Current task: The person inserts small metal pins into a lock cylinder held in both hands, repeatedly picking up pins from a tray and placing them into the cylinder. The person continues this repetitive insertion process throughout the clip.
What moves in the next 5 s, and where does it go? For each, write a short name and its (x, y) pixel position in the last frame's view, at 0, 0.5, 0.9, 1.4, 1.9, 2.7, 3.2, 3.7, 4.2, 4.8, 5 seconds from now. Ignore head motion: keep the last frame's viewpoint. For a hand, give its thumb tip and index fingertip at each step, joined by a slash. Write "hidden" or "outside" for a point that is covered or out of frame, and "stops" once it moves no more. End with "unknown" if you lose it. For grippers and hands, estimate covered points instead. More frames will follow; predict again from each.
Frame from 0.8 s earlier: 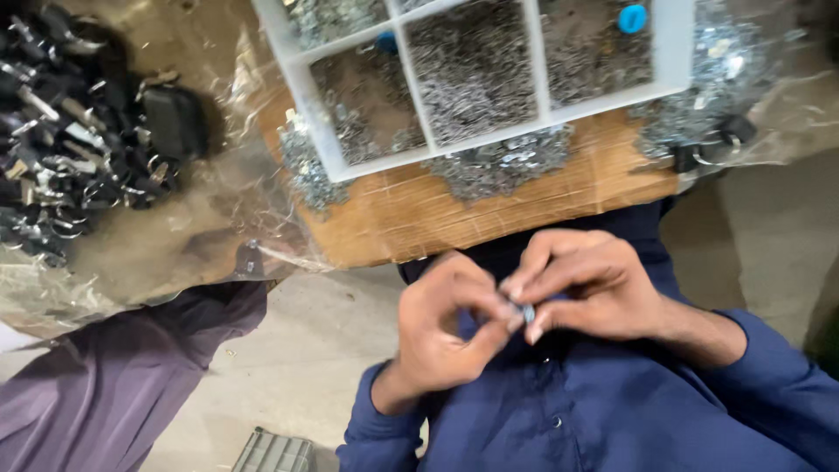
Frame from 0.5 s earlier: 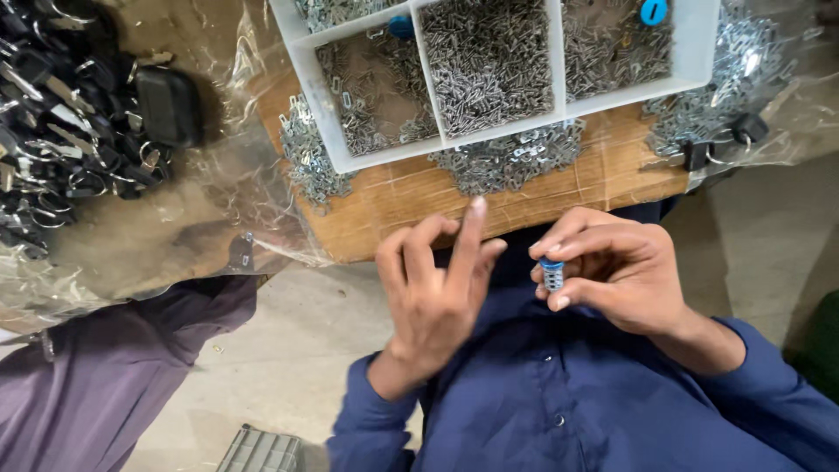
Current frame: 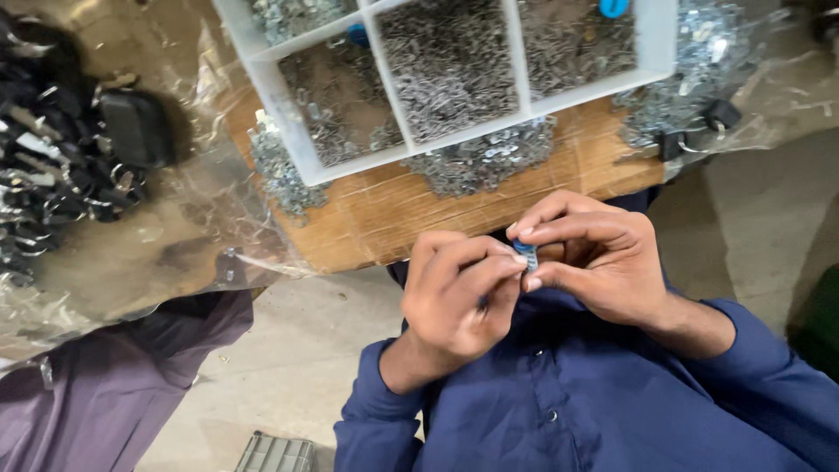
lock cylinder with blue cap: (526, 256) (535, 289) (559, 259) (585, 253) (601, 246) (677, 245) (675, 235) (666, 233) (636, 236) (681, 240) (690, 244)
left hand: (506, 271)/(508, 264) (522, 283)/(514, 264) (483, 237)/(495, 222) (495, 243)/(505, 234) (594, 252)/(607, 244) (634, 193)/(653, 154) (653, 199)/(671, 153) (599, 227)/(621, 207) (615, 262)/(649, 247) (655, 193)/(668, 160) (651, 198)/(661, 155)
right hand: (531, 273)/(526, 238) (549, 298)/(541, 267) (565, 277)/(562, 242) (585, 270)/(588, 234) (596, 268)/(597, 230) (667, 258)/(684, 219) (669, 255)/(686, 218) (660, 250)/(676, 209) (620, 272)/(627, 233) (673, 260)/(695, 220) (678, 263)/(701, 221)

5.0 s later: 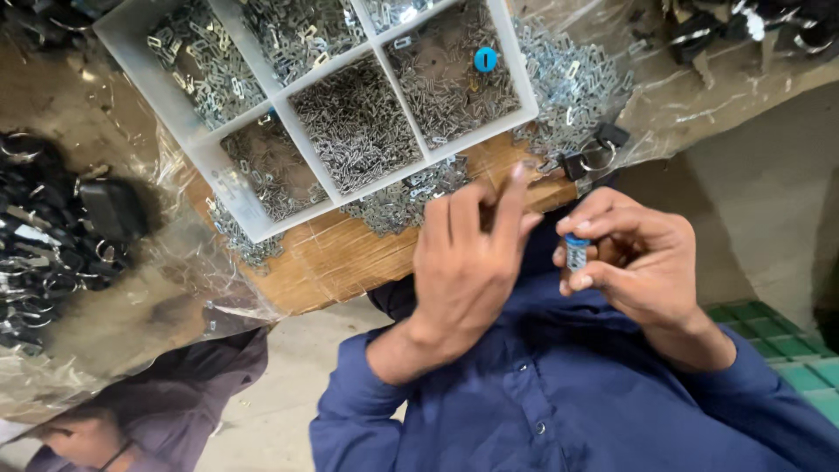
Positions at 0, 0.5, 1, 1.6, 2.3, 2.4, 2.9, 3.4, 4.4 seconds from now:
lock cylinder with blue cap: (577, 253) (588, 253) (469, 270) (435, 305) (431, 290) (426, 295) (460, 284) (489, 311) (433, 281)
pair of black-headed keys on a ring: (594, 153) (594, 153) (594, 153) (594, 153) (594, 153) (594, 153) (594, 153) (594, 153) (379, 313)
small flat metal pin: hidden hidden hidden hidden (352, 323) (413, 308) hidden hidden hidden
left hand: (524, 219)/(517, 182) (516, 229)/(510, 192) (454, 287)/(445, 288) (331, 286)/(288, 266) (358, 309)/(339, 315) (402, 311)/(390, 313) (447, 301)/(437, 299) (481, 306)/(476, 290) (389, 321)/(366, 317)
right hand: (572, 271)/(579, 231) (580, 275)/(591, 234) (481, 287)/(470, 249) (444, 322)/(421, 293) (442, 309)/(424, 275) (445, 308)/(427, 275) (472, 303)/(458, 265) (501, 316)/(480, 281) (443, 278)/(430, 263)

